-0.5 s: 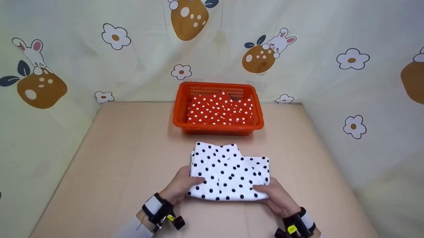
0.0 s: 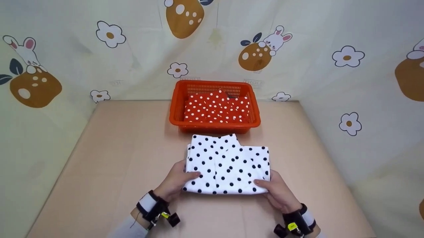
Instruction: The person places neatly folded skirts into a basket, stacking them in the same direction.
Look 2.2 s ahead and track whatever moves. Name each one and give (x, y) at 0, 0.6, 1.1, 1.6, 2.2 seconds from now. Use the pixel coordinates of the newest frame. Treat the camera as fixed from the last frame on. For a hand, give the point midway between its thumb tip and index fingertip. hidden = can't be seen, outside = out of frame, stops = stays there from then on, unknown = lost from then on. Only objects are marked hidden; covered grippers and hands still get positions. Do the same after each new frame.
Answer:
folded white skirt with black polka dots: (227, 167) (227, 152) (225, 128) (222, 108) (219, 102)
left hand: (197, 168) (195, 151) (192, 129) (191, 104) (188, 101)
right hand: (250, 175) (253, 162) (252, 138) (245, 115) (244, 107)

